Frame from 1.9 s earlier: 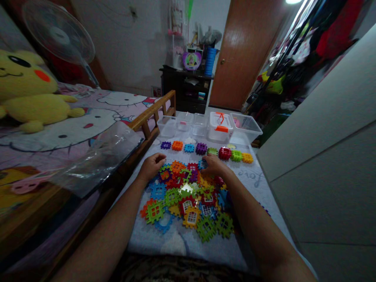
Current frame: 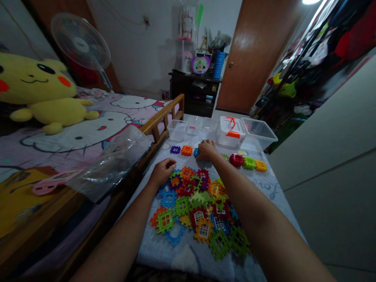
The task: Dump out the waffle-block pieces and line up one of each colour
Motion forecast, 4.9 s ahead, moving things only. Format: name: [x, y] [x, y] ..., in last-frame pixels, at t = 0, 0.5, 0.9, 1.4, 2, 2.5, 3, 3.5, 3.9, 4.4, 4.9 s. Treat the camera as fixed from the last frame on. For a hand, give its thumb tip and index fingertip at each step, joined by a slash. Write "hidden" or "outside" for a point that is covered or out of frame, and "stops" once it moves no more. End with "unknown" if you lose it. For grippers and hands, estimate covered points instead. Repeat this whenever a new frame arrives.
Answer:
light blue solid waffle block: [237, 210] [237, 210] [237, 210] [237, 210] [236, 206] [230, 193] stops
dark purple frame waffle block: hidden hidden hidden hidden hidden [258, 210] [255, 200] [262, 186] [246, 191] stops
right hand: [198, 158]/[198, 150] [235, 175]/[232, 166] [241, 203]/[235, 186] [238, 186]/[235, 176] [241, 211]/[238, 193] [250, 193]/[247, 183] [252, 207]/[246, 193] [260, 185]/[259, 181] [252, 190]/[248, 186] [262, 213]/[256, 202] [264, 206]/[263, 203]

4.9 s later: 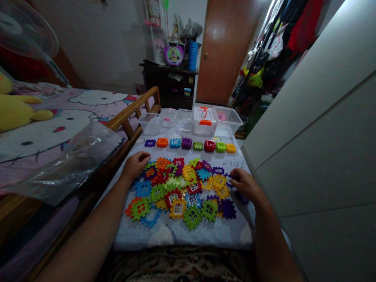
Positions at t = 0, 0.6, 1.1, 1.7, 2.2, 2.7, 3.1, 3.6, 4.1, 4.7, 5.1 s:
dark purple frame waffle block: [218, 171] [218, 171] [218, 171] [219, 172] [221, 168] [202, 172] [192, 177] [192, 177] [148, 143] stops
dark purple frame waffle block: [229, 181] [218, 169] [218, 169] [219, 171] [221, 168] [202, 170] [192, 176] [192, 176] [148, 141] stops
left hand: [151, 158]/[150, 157] [151, 158]/[150, 157] [150, 158]/[150, 157] [151, 158]/[150, 157] [152, 157]/[150, 156] [183, 179]/[186, 163] [189, 187]/[194, 169] [192, 184]/[194, 171] [149, 150]/[150, 140] [147, 147]/[152, 141] [146, 147]/[152, 142]
right hand: [231, 180]/[230, 178] [222, 173]/[221, 169] [221, 175]/[220, 165] [222, 178]/[219, 166] [223, 176]/[221, 161] [207, 179]/[201, 161] [199, 184]/[191, 163] [197, 183]/[189, 164] [227, 171]/[226, 163] stops

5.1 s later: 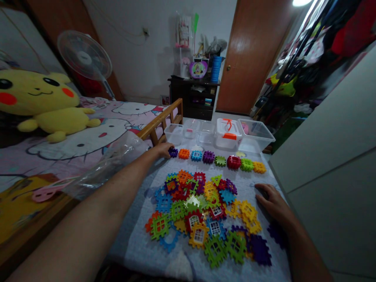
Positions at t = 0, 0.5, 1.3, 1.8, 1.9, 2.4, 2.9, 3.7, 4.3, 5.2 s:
pile of colourful waffle blocks: [201, 214] [201, 214] [201, 214] [201, 214] [201, 214] [201, 214] [201, 215] [202, 208] [201, 202] [203, 199]
left hand: [169, 157]/[174, 152] [169, 158]/[174, 152] [168, 160]/[169, 148] [169, 209]/[170, 179] [171, 205]/[171, 178] [175, 205]/[176, 182] [191, 235]/[199, 204] [207, 275]/[220, 233] [220, 237]/[226, 208] [181, 223]/[190, 205]
right hand: [257, 195]/[254, 187] [257, 195]/[254, 188] [257, 195]/[254, 188] [256, 195]/[253, 188] [256, 195]/[253, 188] [253, 197]/[252, 187] [232, 220]/[233, 198] [220, 260]/[218, 215] [229, 224]/[227, 207] [222, 220]/[219, 211]

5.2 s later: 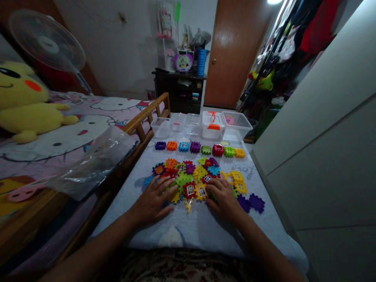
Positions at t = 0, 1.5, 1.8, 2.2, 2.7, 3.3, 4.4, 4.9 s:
dark purple solid waffle block: [244, 204] [244, 204] [244, 204] [244, 204] [244, 204] [244, 204] [233, 190] [222, 178]
dark purple solid waffle block: [256, 203] [256, 203] [256, 203] [256, 203] [251, 198] [245, 194] [234, 197] [233, 197]
left hand: [171, 205]/[179, 189] [161, 164]/[160, 163] [162, 166]/[160, 164] stops
right hand: [208, 198]/[205, 191] [203, 166]/[199, 166] [211, 166]/[205, 165] [242, 180]/[239, 174] [237, 181]/[240, 176] [243, 179]/[241, 173] [237, 189]/[235, 187] [225, 176]/[223, 175]

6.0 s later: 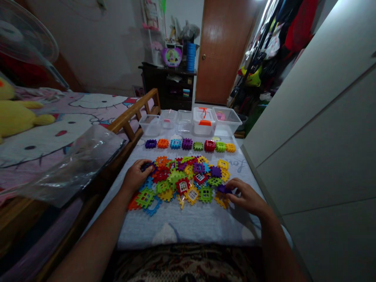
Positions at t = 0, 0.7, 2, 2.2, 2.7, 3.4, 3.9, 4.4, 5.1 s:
dark purple solid waffle block: [216, 172] [216, 172] [215, 169] [215, 169] [216, 168] [198, 170] [193, 174] stops
dark purple solid waffle block: [224, 189] [222, 177] [216, 169] [216, 169] [217, 167] [198, 169] [193, 173] stops
left hand: [153, 167]/[152, 163] [153, 167]/[152, 163] [153, 167]/[152, 163] [153, 167]/[152, 164] [152, 164]/[151, 161] [182, 175]/[185, 163] [187, 181]/[190, 169] [183, 183]/[187, 172] [183, 181]/[187, 172]
right hand: [228, 195]/[224, 192] [227, 173]/[225, 171] [217, 176]/[214, 161] [217, 176]/[213, 161] [216, 174]/[213, 159] [197, 176]/[194, 153] [193, 181]/[188, 157] stops

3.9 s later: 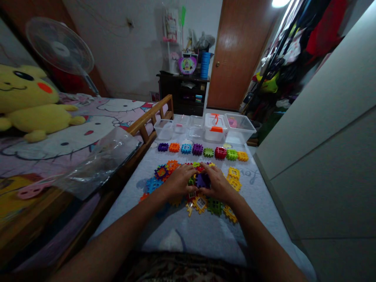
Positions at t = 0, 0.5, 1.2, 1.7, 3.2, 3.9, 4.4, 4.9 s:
right hand: [202, 188]/[199, 163] [202, 191]/[198, 164] [203, 191]/[198, 165] [201, 192]/[196, 166] [199, 191]/[199, 170] stops

